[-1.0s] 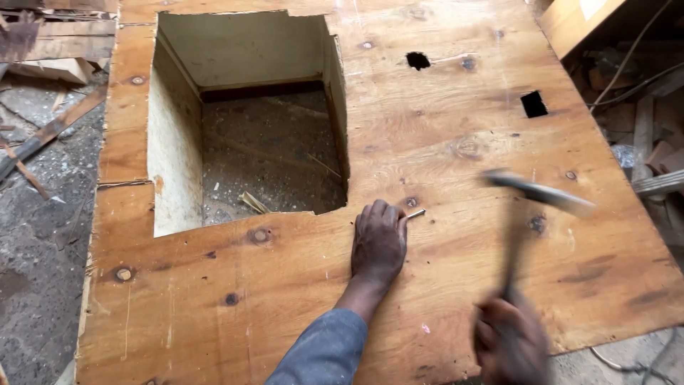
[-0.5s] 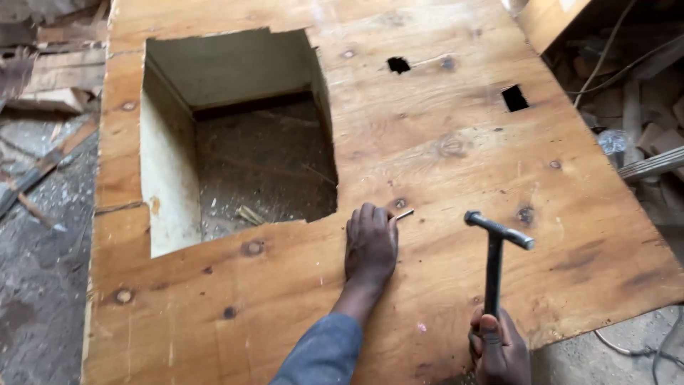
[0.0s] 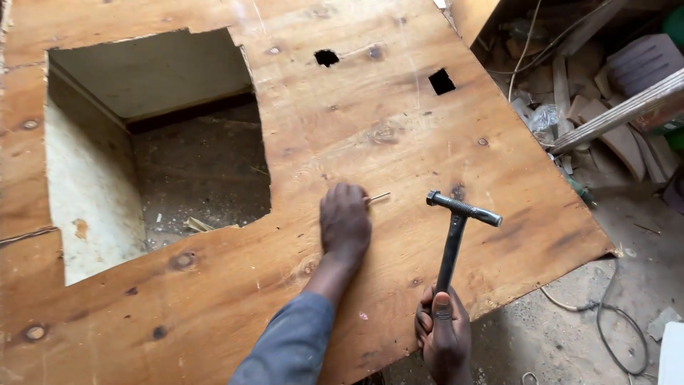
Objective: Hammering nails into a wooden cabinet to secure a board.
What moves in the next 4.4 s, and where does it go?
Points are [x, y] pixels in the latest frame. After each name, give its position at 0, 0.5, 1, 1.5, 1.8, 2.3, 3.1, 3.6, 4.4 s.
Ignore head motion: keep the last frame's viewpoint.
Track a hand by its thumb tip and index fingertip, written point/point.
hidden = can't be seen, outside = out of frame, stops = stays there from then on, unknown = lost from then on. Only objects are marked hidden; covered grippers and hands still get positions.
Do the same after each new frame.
T-shaped metal hammer: [452, 246] [474, 250] [455, 204] [552, 255] [525, 192] [509, 201] [507, 205] [448, 199] [494, 207]
metal nail: [377, 198] [405, 181] [405, 181] [407, 179] [405, 182] [406, 178] [408, 182] stops
left hand: [364, 200]/[363, 202] [395, 182]/[395, 183] [396, 184]/[396, 184] [396, 182]/[396, 183] [395, 184]/[396, 185] [393, 177]/[391, 181] [399, 183]/[393, 184] [396, 185]/[391, 185] [394, 181]/[392, 183]
right hand: [441, 295]/[423, 304] [456, 296]/[433, 303] [447, 252]/[432, 265] [502, 254]/[484, 261] [500, 240]/[486, 252] [493, 243]/[473, 253] [494, 247]/[470, 255] [449, 239]/[440, 255] [489, 252]/[472, 263]

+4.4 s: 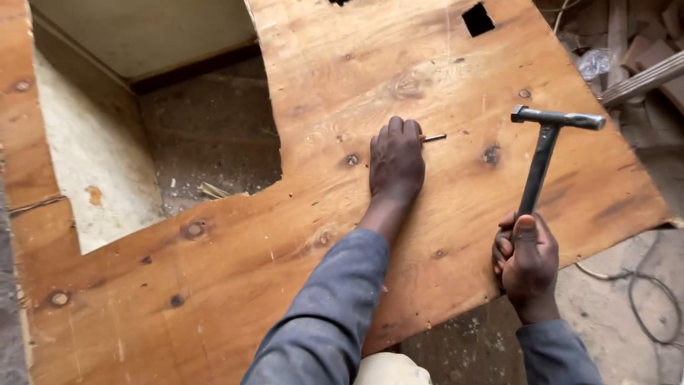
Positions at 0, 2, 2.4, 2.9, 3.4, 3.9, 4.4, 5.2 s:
T-shaped metal hammer: [540, 163] hidden [420, 212] stops
metal nail: [434, 138] [89, 363] outside outside outside outside outside hidden
left hand: [421, 134]/[419, 136] outside/[100, 371] outside outside outside outside outside/[26, 318] [29, 364]/[22, 373]

